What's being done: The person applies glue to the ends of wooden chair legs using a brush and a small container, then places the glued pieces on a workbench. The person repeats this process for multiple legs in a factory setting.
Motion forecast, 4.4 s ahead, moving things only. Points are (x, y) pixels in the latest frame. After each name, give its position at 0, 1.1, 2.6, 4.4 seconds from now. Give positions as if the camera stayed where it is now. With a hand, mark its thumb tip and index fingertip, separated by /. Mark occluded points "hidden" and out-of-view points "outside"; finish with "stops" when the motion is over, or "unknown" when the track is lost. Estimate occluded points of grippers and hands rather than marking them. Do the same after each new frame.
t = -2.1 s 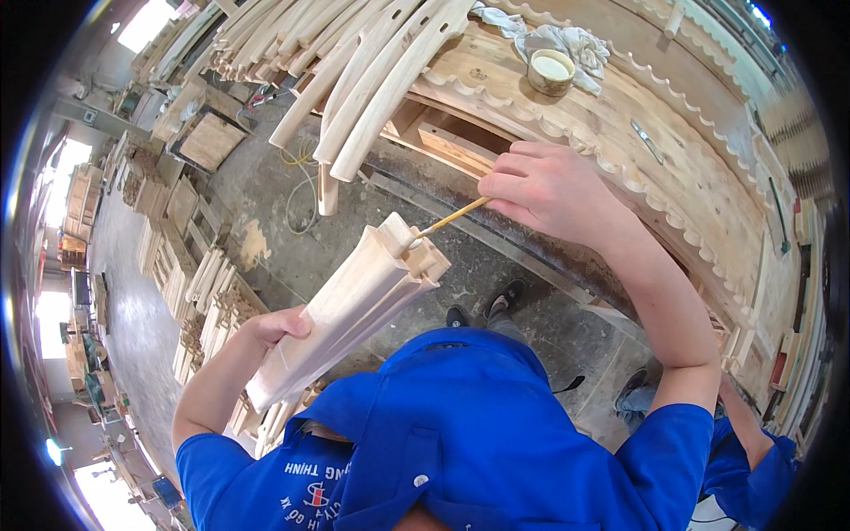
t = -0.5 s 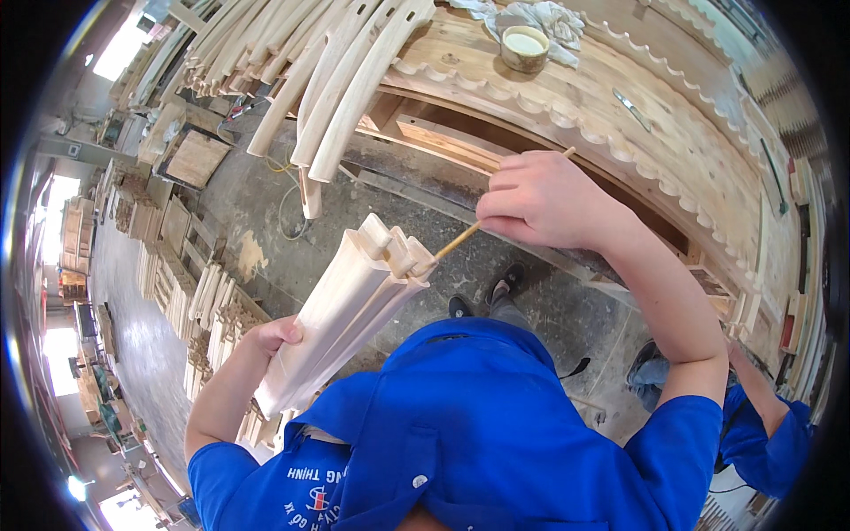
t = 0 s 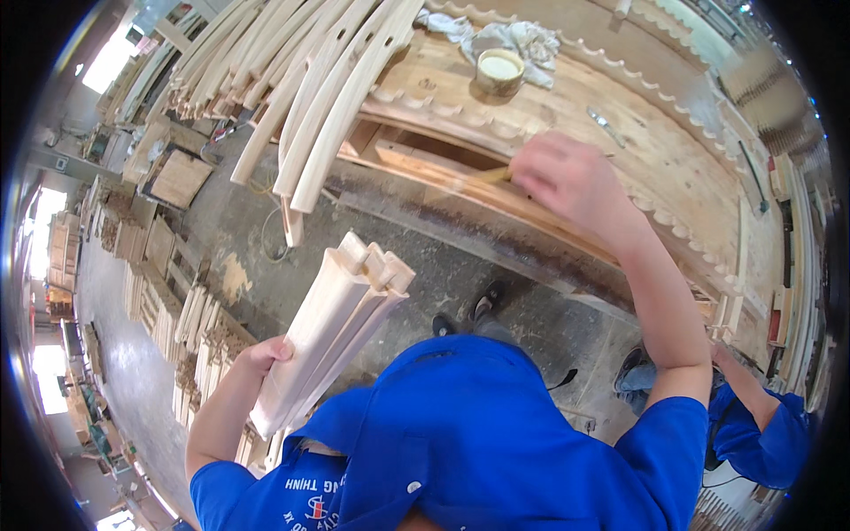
thin wooden glue brush: (505, 174) hidden hidden (564, 113)
bundle of short wooden rails: (329, 332) (647, 127) (743, 272) (743, 272)
long curved wooden chair leg: (348, 104) (348, 104) (348, 104) outside
long curved wooden chair leg: (325, 96) (325, 96) (325, 96) outside
left hand: (285, 354)/(327, 342) (652, 143)/(610, 99) (496, 295)/(478, 264) (374, 258)/(360, 193)
right hand: (527, 173)/(528, 169) (654, 265)/(681, 139) (693, 243)/(693, 230) (373, 165)/(388, 117)

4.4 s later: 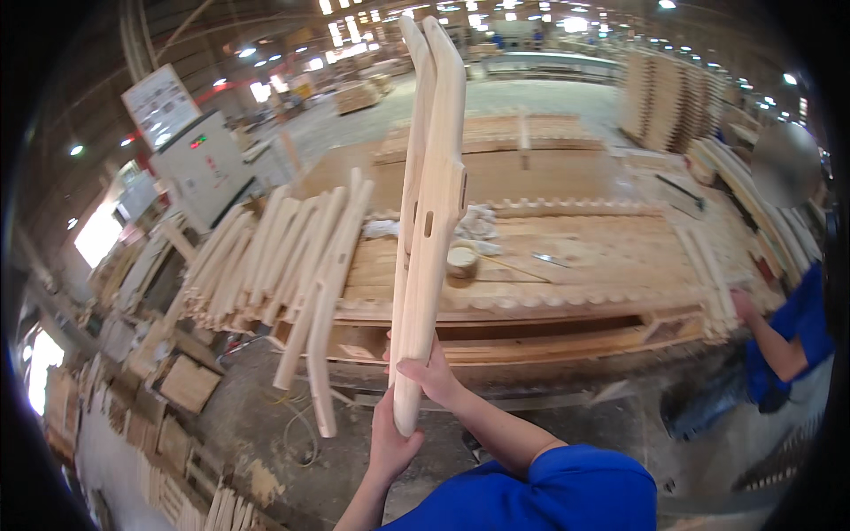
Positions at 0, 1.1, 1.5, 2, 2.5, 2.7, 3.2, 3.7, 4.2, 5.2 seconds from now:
long curved wooden chair leg: (436, 219) (694, 268) stops
long curved wooden chair leg: (412, 212) (669, 264) stops
long curved wooden chair leg: (335, 279) (335, 279) (335, 279) (335, 279) (335, 279) (325, 304) (383, 283) (539, 215) (656, 283) (653, 280)
long curved wooden chair leg: (316, 279) (316, 279) (316, 279) (316, 279) (304, 298) (308, 287) (312, 283) (420, 233) (617, 276) (612, 288)
left hand: (420, 430)/(395, 386) (685, 349)/(677, 334) (695, 344)/(680, 331) (524, 400)/(513, 388) (303, 383)/(295, 362) (301, 369)/(295, 344) (310, 362)/(298, 336) (441, 375)/(411, 335) (620, 375)/(603, 344) (630, 365)/(614, 345)
right hand: (402, 363)/(400, 327) (703, 325)/(709, 293) (701, 323)/(705, 296) (703, 321)/(701, 305) (354, 407)/(356, 386) (324, 391)/(329, 377) (401, 329)/(384, 320) (557, 347)/(559, 306) (659, 373)/(658, 353) (653, 357)/(651, 354)

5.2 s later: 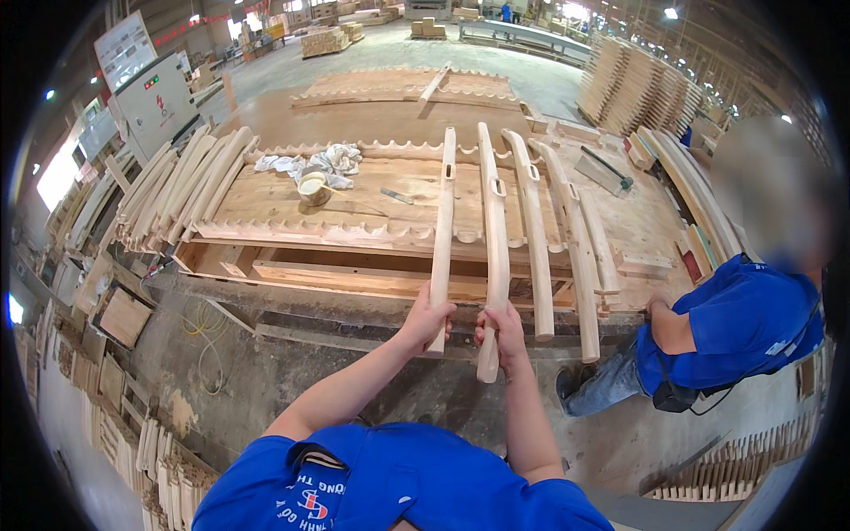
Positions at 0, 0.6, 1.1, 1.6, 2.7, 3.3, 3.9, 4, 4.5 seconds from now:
long curved wooden chair leg: (495, 226) (500, 226) (438, 132) (437, 185) (486, 231) (497, 222) stops
long curved wooden chair leg: (444, 226) (448, 233) (446, 243) (446, 243) (436, 228) (453, 219) stops
left hand: (456, 309)/(446, 287) (446, 287)/(425, 245) (399, 254)/(407, 171) (239, 168)/(239, 125) (454, 317)/(433, 278) (322, 388)/(324, 388) (218, 408)/(220, 405) (214, 402)/(217, 400) (192, 325)/(194, 321)
right hand: (488, 308)/(490, 306) (481, 331)/(489, 306) (600, 257)/(626, 210) (637, 262)/(651, 223) (485, 273)/(499, 254) (305, 339)/(302, 313) (195, 246)/(199, 235) (200, 228)/(201, 215) (236, 171)/(214, 176)

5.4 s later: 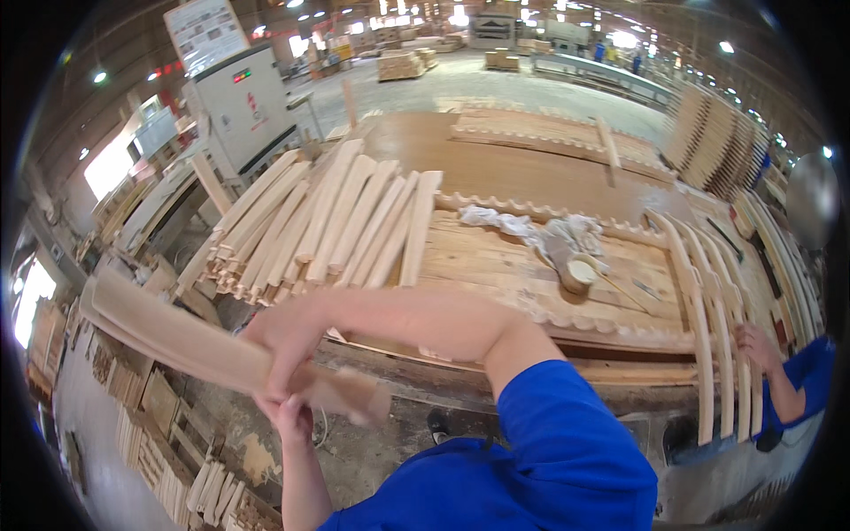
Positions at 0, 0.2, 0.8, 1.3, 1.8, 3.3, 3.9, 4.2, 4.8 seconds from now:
short curved wooden armrest: (226, 345) (262, 396) (605, 320) (757, 277) (754, 286) hidden hidden hidden hidden
short curved wooden armrest: (219, 361) (257, 422) (507, 359) (633, 348) (651, 341) (724, 291) hidden hidden hidden
short curved wooden armrest: (418, 228) (418, 228) (418, 228) (418, 228) (418, 228) (418, 228) (407, 234) (446, 197) (681, 183)
short curved wooden armrest: hidden hidden hidden hidden hidden (333, 203) (333, 203) (333, 203) (326, 187)
left hand: (298, 400)/(254, 361) (288, 432)/(255, 409) (509, 349)/(485, 331) (650, 337)/(631, 319) (673, 331)/(662, 324) (518, 324)/(500, 307) (421, 255)/(399, 239) (436, 235)/(424, 214) (326, 221)/(305, 209)
right hand: (283, 390)/(255, 360) (313, 447)/(273, 381) (638, 397)/(625, 337) (758, 320)/(757, 303) (745, 327)/(750, 307) (730, 325)/(731, 304) (702, 338)/(701, 311) (653, 248)/(636, 207) (706, 248)/(718, 240)

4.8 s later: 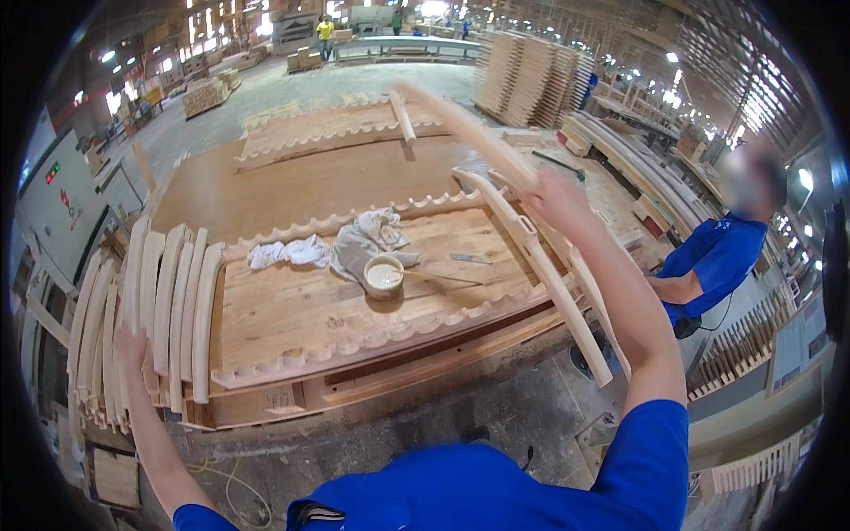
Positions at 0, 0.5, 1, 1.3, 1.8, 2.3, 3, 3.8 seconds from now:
long curved wooden chair leg: (545, 265) (545, 265) (545, 265) (545, 265) (545, 265) (561, 283) (544, 272) (570, 271)
short curved wooden armrest: (471, 137) (539, 220) (546, 235) stops
short curved wooden armrest: (133, 285) (143, 286) (352, 253) (428, 265) (503, 231) (503, 241) stops
left hand: (143, 323)/(124, 317) (142, 309)/(128, 318) (238, 279)/(236, 248) (322, 271)/(323, 244) (372, 337)/(365, 329) (371, 322)/(367, 316) (509, 233)/(494, 221) (572, 307)/(569, 276)
right hand: (525, 196)/(539, 182) (560, 259)/(571, 249) (486, 258)/(460, 214) (540, 284)/(541, 258) (533, 278)/(550, 272) (592, 338)/(604, 318) (576, 375)/(582, 340) (574, 289)/(572, 289)

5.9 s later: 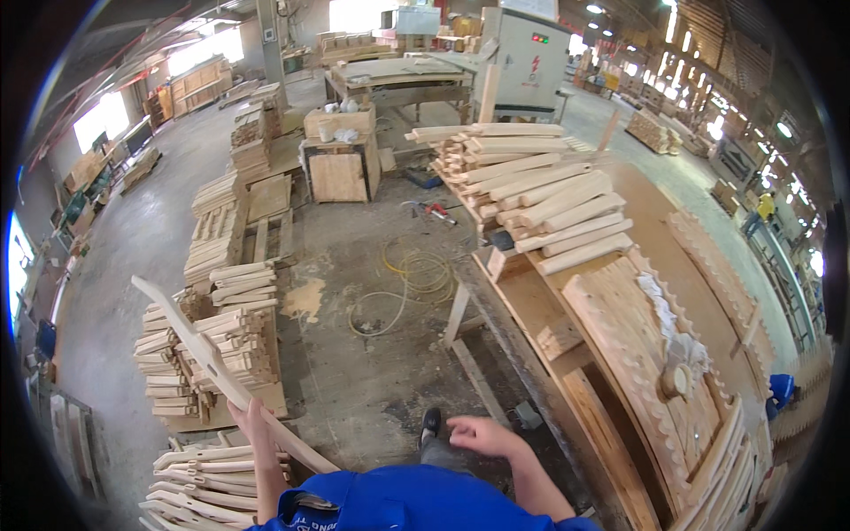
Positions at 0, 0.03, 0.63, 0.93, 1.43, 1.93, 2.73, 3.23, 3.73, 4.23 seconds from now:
long curved wooden chair leg: (226, 378) (220, 375) (193, 326) (217, 315) (275, 295) (292, 280) (299, 306) (276, 284) (365, 244) (679, 401)
red air blow gun with hose: (437, 211) (437, 211) (437, 211) (434, 212) (379, 269) (381, 295) (443, 223) stops
left hand: (256, 400)/(238, 389) (253, 400)/(234, 390) (246, 362)/(218, 360) (255, 345)/(231, 338) (294, 316)/(274, 310) (309, 304)/(288, 299) (310, 352)/(296, 343) (301, 351)/(282, 330) (362, 333)/(362, 297) (463, 483)/(484, 467)
right hand: (452, 438)/(448, 423) (447, 422)/(440, 409) (446, 224)/(436, 223) (450, 218)/(443, 221) (377, 261)/(370, 261) (363, 295)/(364, 301) (443, 216)/(449, 219) (392, 301)/(394, 295) (347, 408)/(356, 380) outside/(578, 525)

